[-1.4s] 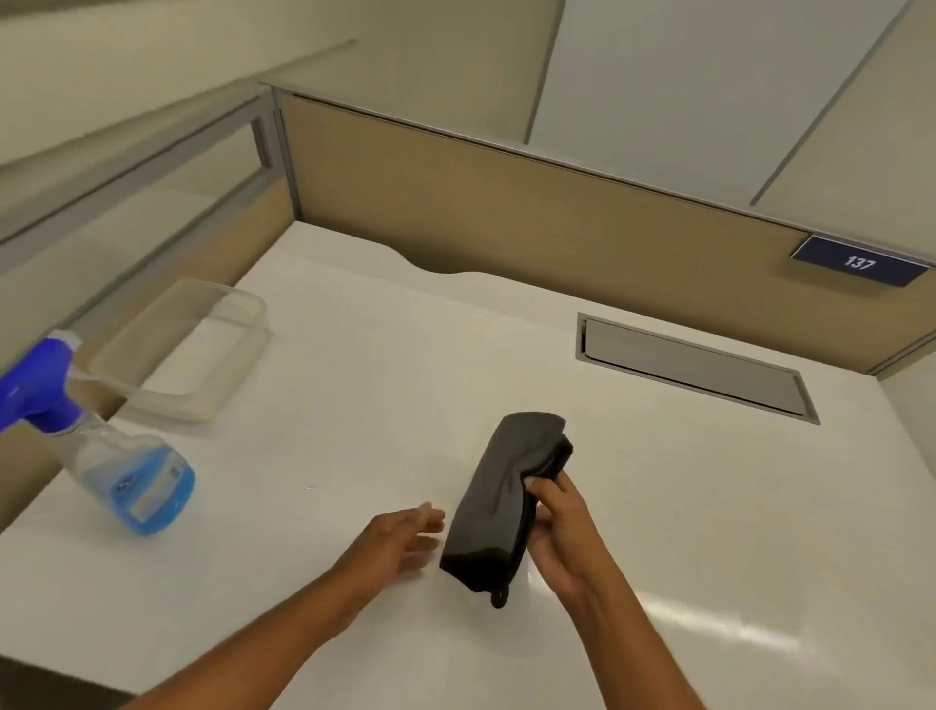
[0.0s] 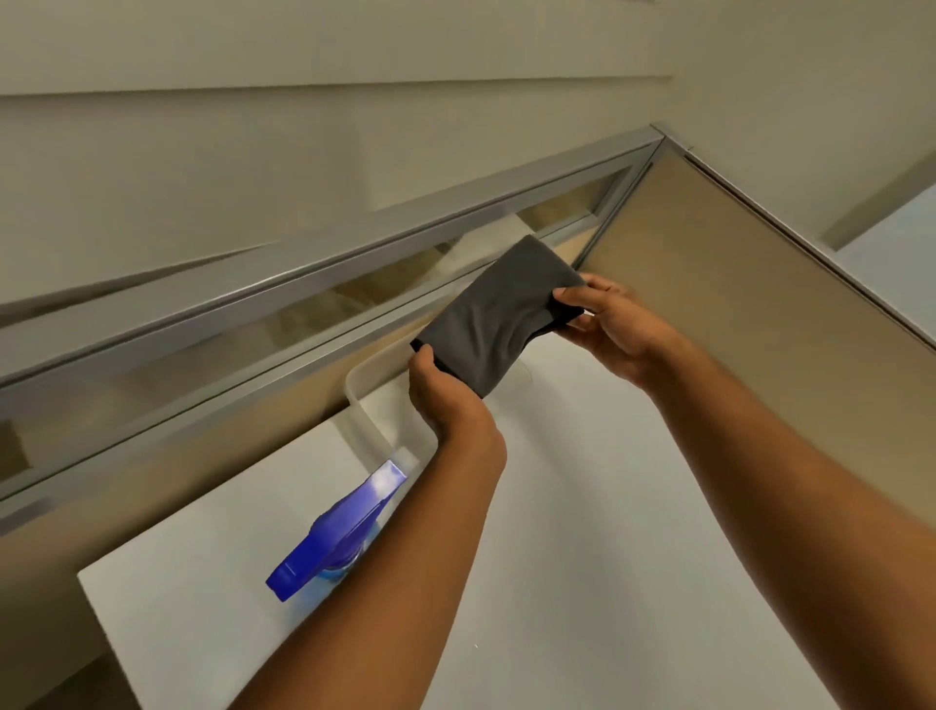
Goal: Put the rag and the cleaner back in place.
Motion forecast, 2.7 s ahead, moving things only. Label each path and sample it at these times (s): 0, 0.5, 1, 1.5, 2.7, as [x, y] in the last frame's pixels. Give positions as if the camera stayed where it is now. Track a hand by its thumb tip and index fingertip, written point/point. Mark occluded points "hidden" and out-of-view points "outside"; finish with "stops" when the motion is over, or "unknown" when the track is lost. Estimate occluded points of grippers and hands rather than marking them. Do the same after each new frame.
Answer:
dark gray folded rag: [499, 313] [499, 336] [487, 359] [487, 381] [487, 381]
spray bottle with blue trigger head: [339, 545] [339, 545] [339, 545] [337, 539] [456, 353]
left hand: [436, 348]/[450, 338] [425, 357]/[429, 370] [546, 522]/[512, 455] [348, 641]/[278, 634] [455, 407]/[422, 339]
right hand: [555, 295]/[548, 291] [538, 330]/[536, 323] [525, 358]/[535, 335] [350, 565]/[339, 499] [438, 353]/[480, 320]

